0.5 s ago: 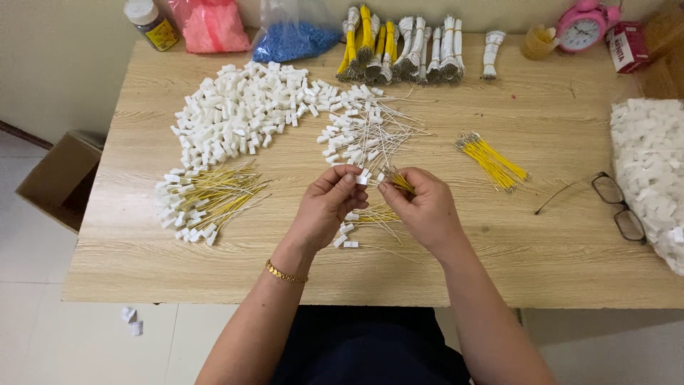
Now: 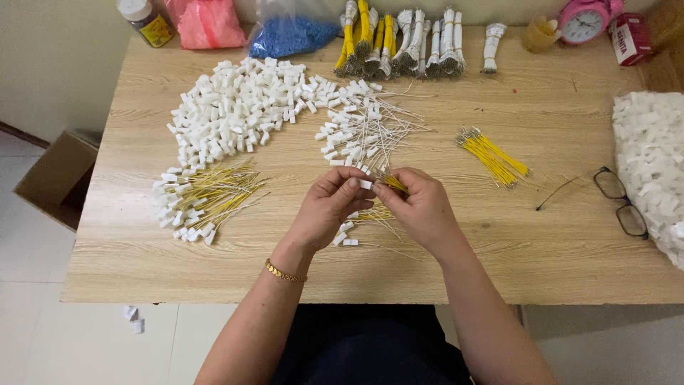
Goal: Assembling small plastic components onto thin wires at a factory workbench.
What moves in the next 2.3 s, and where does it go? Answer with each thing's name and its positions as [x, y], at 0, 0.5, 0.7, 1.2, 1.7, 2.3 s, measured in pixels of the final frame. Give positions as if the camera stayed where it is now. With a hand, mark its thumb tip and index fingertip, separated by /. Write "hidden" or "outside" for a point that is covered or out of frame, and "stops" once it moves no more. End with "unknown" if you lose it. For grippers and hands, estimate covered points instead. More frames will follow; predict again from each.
small bunch of yellow wires: [393, 183] [387, 181] [384, 181] [463, 147] [430, 157] [409, 166]
white plastic connector with wire: [366, 185] [364, 184] [366, 184] [350, 211] hidden hidden
left hand: [357, 179]/[364, 175] [355, 181]/[360, 176] [357, 181]/[361, 176] [347, 199]/[346, 195] [385, 175]/[376, 167] [387, 166]/[391, 158]
right hand: [378, 187]/[382, 185] [377, 183]/[382, 182] [375, 184]/[378, 188] [453, 148]/[443, 155] [422, 161]/[423, 162] [401, 172]/[403, 175]

